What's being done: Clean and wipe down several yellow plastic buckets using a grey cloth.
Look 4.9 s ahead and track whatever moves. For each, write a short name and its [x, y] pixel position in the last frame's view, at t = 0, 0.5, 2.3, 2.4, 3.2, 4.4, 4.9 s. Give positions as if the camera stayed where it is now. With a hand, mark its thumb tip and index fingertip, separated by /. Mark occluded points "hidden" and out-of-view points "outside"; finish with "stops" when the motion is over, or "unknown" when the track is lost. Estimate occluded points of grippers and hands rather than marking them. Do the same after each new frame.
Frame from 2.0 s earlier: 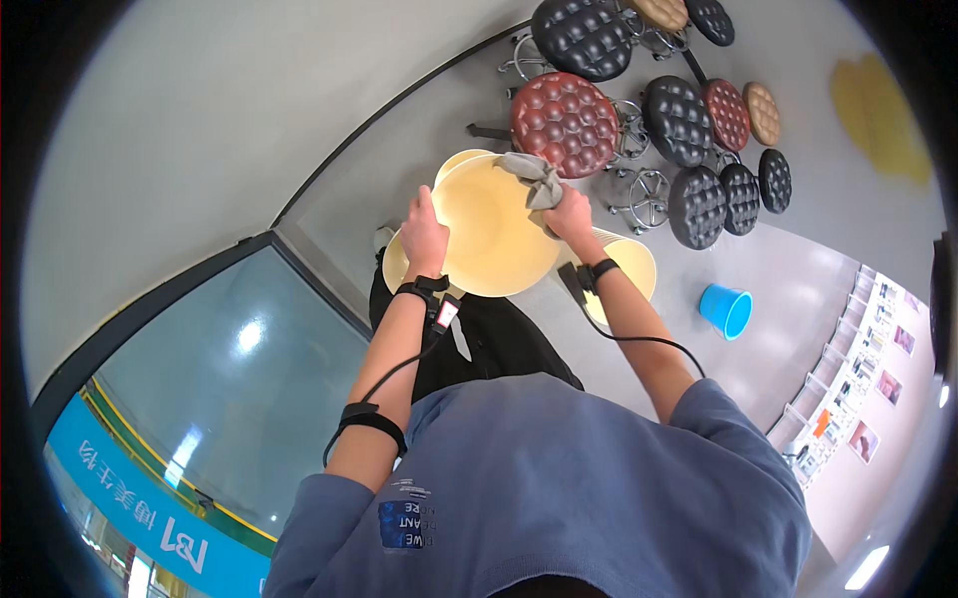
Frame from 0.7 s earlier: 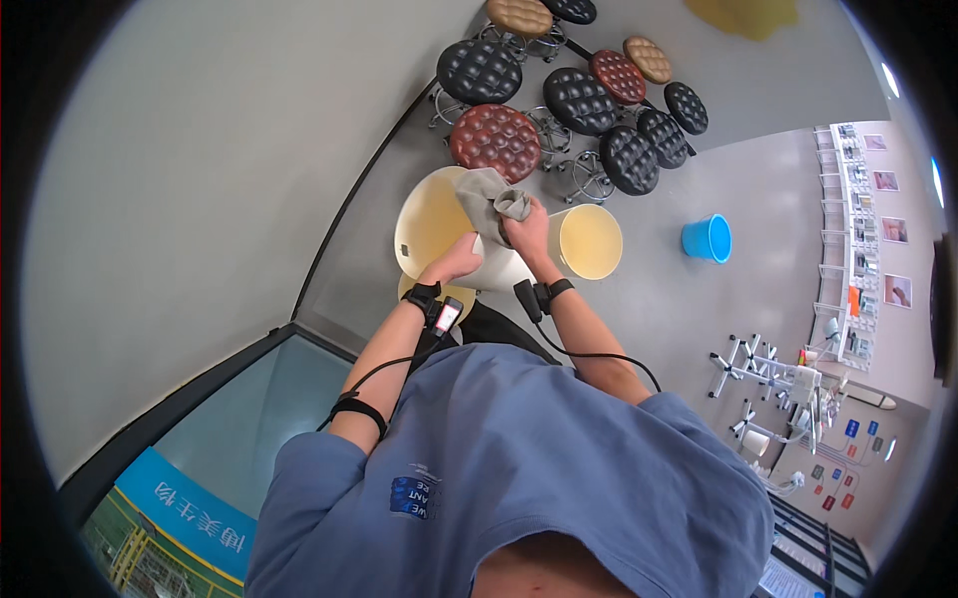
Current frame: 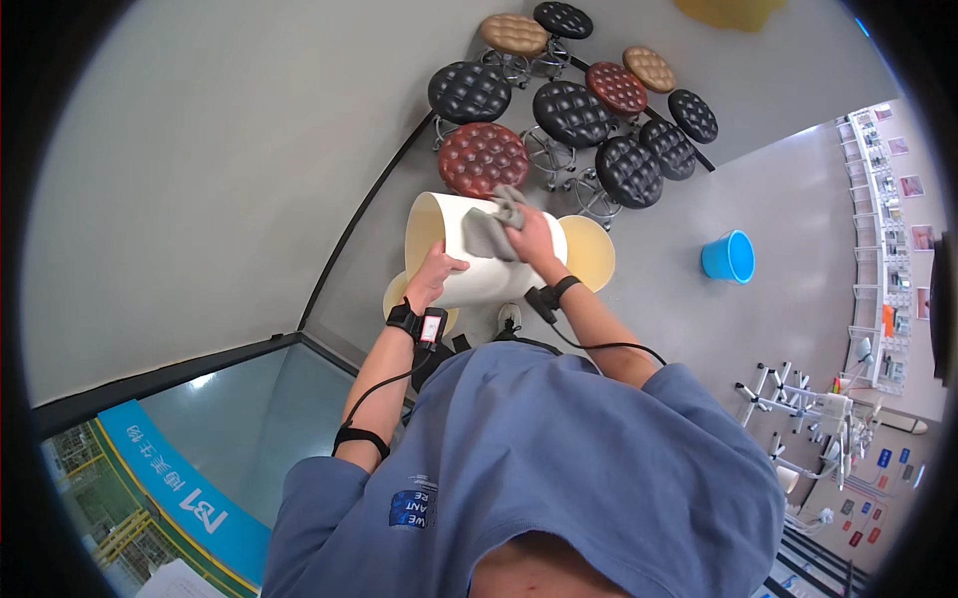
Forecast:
grey cloth: [493, 226] [497, 212] [490, 223] [490, 225] [505, 216] [587, 201] [547, 222]
pale yellow plastic bucket: [479, 250] [502, 255] [486, 261] [487, 264] [482, 265] [531, 257] [522, 250]
left hand: [467, 264]/[466, 240] [479, 228]/[489, 231] [469, 211]/[492, 217] [469, 210]/[491, 217] [486, 216]/[501, 213] [519, 214]/[527, 212] [506, 196]/[522, 192]
right hand: [505, 222]/[508, 206] [489, 230]/[499, 212] [491, 240]/[495, 222] [492, 241]/[495, 223] [509, 235]/[513, 219] [574, 217]/[579, 214] [547, 263]/[558, 227]

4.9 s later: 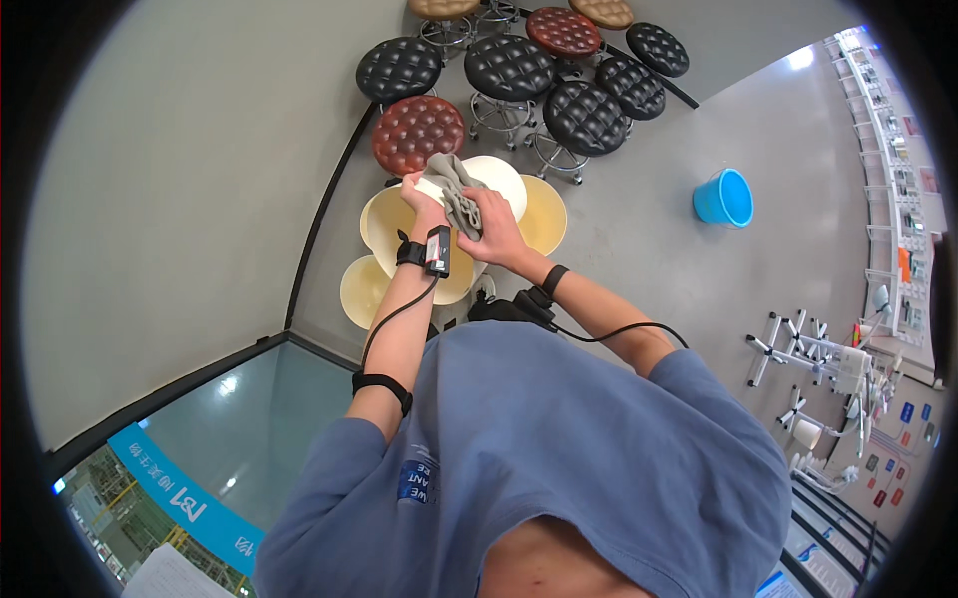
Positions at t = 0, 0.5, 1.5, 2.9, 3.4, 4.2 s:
grey cloth: [454, 191] [441, 184] [435, 203] [485, 189] [457, 203] [462, 193]
pale yellow plastic bucket: [445, 224] [457, 207] [484, 215] [479, 231] [487, 221] [499, 229]
left hand: [416, 173]/[435, 164] [427, 183]/[449, 183] [422, 205]/[450, 203] [439, 227]/[449, 222] [434, 214]/[457, 218] [432, 187]/[476, 193]
right hand: [462, 234]/[467, 194] [440, 228]/[449, 194] [443, 237]/[445, 207] [491, 214]/[500, 192] [458, 233]/[466, 208] [471, 213]/[469, 195]

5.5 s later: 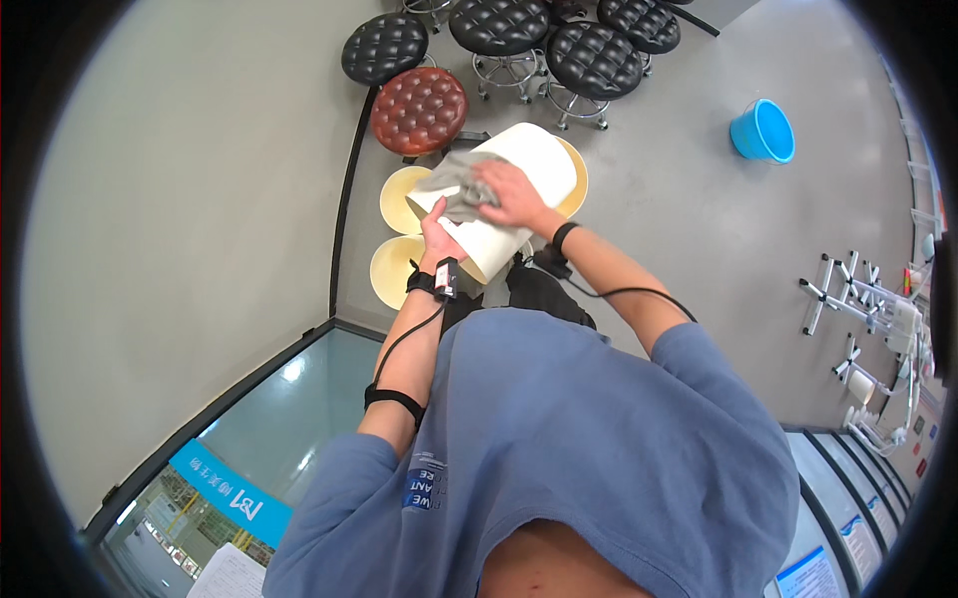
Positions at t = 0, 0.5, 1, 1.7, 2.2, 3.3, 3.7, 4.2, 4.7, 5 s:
grey cloth: [463, 184] [493, 166] [458, 186] [469, 180] [524, 149] [464, 182] [508, 159] [452, 211] [518, 151] [456, 218]
pale yellow plastic bucket: [497, 194] [492, 204] [503, 191] [504, 187] [496, 204] [495, 198] [480, 217] [503, 197] [490, 205] [497, 191]
left hand: [441, 193]/[466, 189] [449, 186]/[470, 182] [443, 202]/[457, 196] [459, 180]/[480, 177] [451, 182]/[481, 175] [445, 193]/[465, 186] [426, 202]/[450, 198] [431, 192]/[448, 187] [428, 200]/[442, 195] [418, 202]/[430, 194]
right hand: [480, 203]/[479, 177] [499, 185]/[497, 161] [470, 217]/[460, 190] [481, 216]/[480, 186] [524, 167]/[536, 150] [471, 216]/[473, 187] [514, 184]/[520, 159] [467, 245]/[460, 219] [516, 187]/[522, 158] [482, 263]/[463, 229]

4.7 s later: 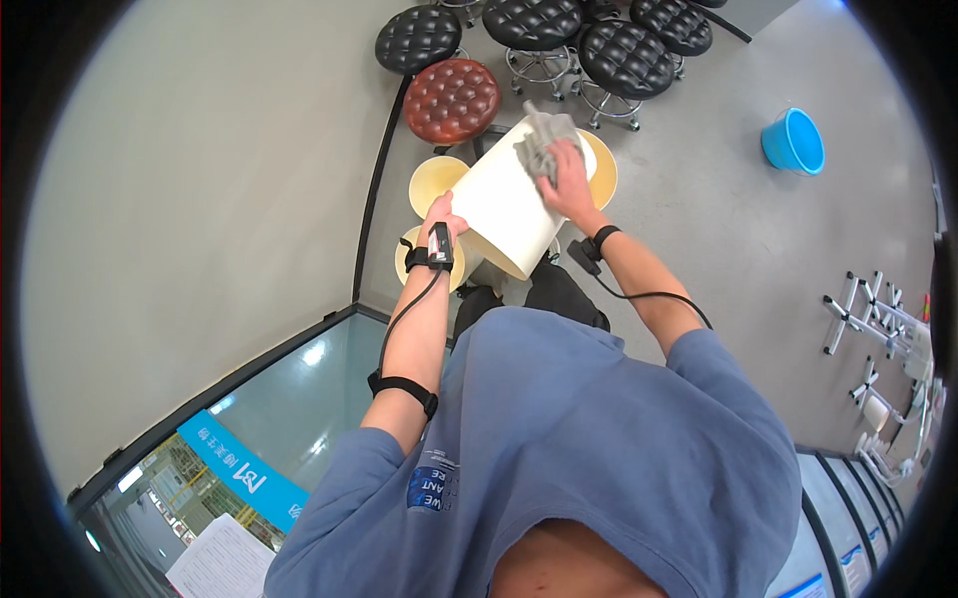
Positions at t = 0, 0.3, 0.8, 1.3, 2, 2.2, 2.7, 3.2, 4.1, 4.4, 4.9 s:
grey cloth: [545, 144] [481, 207] [470, 191] [538, 140] [558, 136] [481, 189] [563, 138] [539, 169] [502, 272] [490, 268] [533, 288]
pale yellow plastic bucket: [516, 197] [524, 184] [521, 183] [507, 186] [515, 193] [518, 186] [512, 191] [532, 193] [565, 171] stops
pale yellow plastic bucket: [425, 262] [425, 262] [425, 262] [425, 262] [425, 262] [425, 262] [425, 262] [425, 262] [425, 262] [431, 264] [465, 271]
left hand: [454, 189]/[468, 185] [444, 191]/[457, 184] [460, 192]/[481, 186] [466, 177]/[486, 178] [472, 176]/[490, 174] [470, 181]/[484, 176] [449, 190]/[464, 191] [530, 159]/[538, 155] [448, 305]/[455, 312] [446, 297]/[458, 309] [474, 309]/[482, 321]
right hand: [542, 179]/[549, 151] [505, 253]/[487, 217] [491, 228]/[479, 194] [534, 178]/[538, 148] [553, 164]/[557, 142] [489, 216]/[483, 182] [554, 162]/[569, 139] [555, 206]/[559, 173] [503, 262]/[507, 251] [476, 251]/[495, 248] [525, 272]/[539, 268]

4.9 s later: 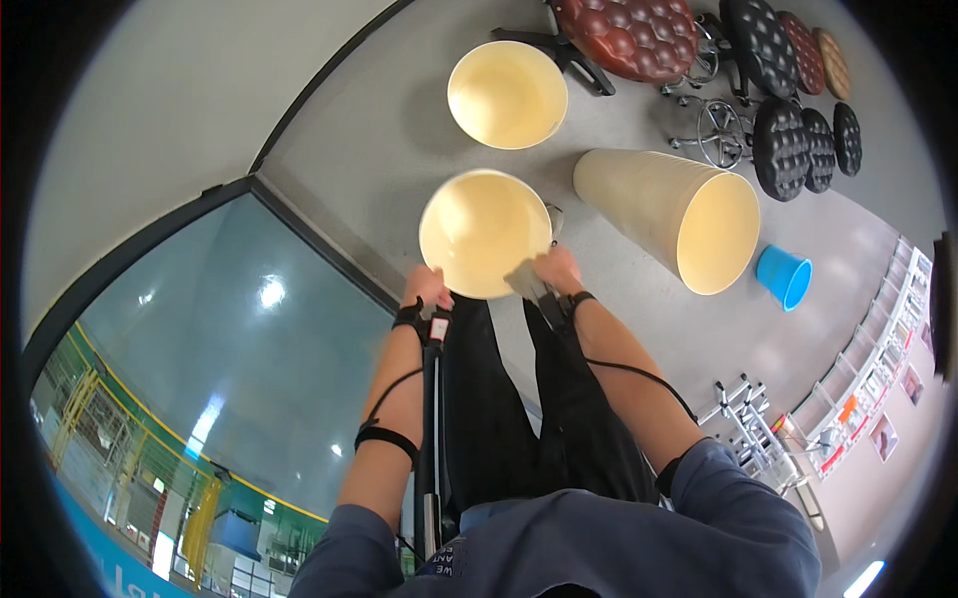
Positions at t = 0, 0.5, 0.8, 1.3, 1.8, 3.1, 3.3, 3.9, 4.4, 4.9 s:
grey cloth: [530, 280] [553, 312] [558, 304] [538, 281] [549, 310] [558, 307] [560, 299] [544, 297] [632, 277] [782, 291]
pale yellow plastic bucket: [485, 233] [512, 272] [509, 256] [487, 231] [513, 256] [513, 258] [537, 243] [526, 239] [614, 197] [736, 210]
stack of pale yellow buckets: hidden [492, 212] [490, 208] [488, 201] [485, 194] [534, 228] [548, 238] stops
left hand: [440, 268]/[444, 290] [467, 290]/[467, 311] [457, 284]/[458, 298] [445, 261]/[446, 278] [459, 277]/[448, 285] [446, 286]/[452, 279] [460, 259]/[464, 250] [459, 252]/[459, 253] [478, 208]/[483, 150] [658, 128]/[680, 97]
right hand: [535, 258]/[547, 257] [560, 275]/[574, 282] [560, 262]/[576, 270] [549, 238]/[564, 251] [553, 271]/[565, 282] [568, 261]/[580, 274] [576, 253]/[584, 264] [565, 254]/[574, 258] [659, 227]/[660, 239] [821, 260]/[801, 265]

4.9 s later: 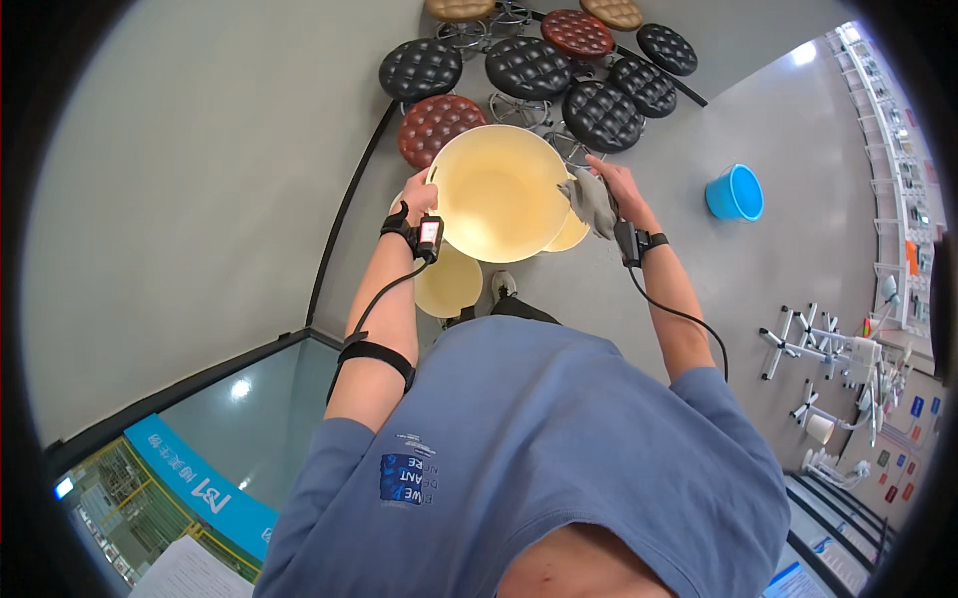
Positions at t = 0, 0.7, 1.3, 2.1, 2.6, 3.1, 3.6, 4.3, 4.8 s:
grey cloth: [590, 200] [564, 167] [540, 204] [520, 210] [504, 243] [500, 249] [529, 263] [517, 252] [517, 251]
pale yellow plastic bucket: [498, 193] [546, 191] [559, 192] [542, 207] [538, 209] [538, 211] [524, 213] [536, 207] [542, 205]
left hand: [431, 196]/[444, 171] [503, 177]/[499, 164] [508, 185]/[502, 167] [486, 205]/[472, 189] [480, 203]/[470, 190] [479, 202]/[470, 188] [469, 204]/[461, 193] [473, 197]/[468, 174] [477, 197]/[473, 172]
right hand: [591, 158]/[590, 174] [576, 140]/[568, 147] [523, 187]/[522, 171] [508, 229]/[498, 212] [503, 246]/[500, 246] [498, 250]/[496, 240] [523, 269]/[526, 277] [514, 260]/[512, 262] [524, 260]/[511, 254]

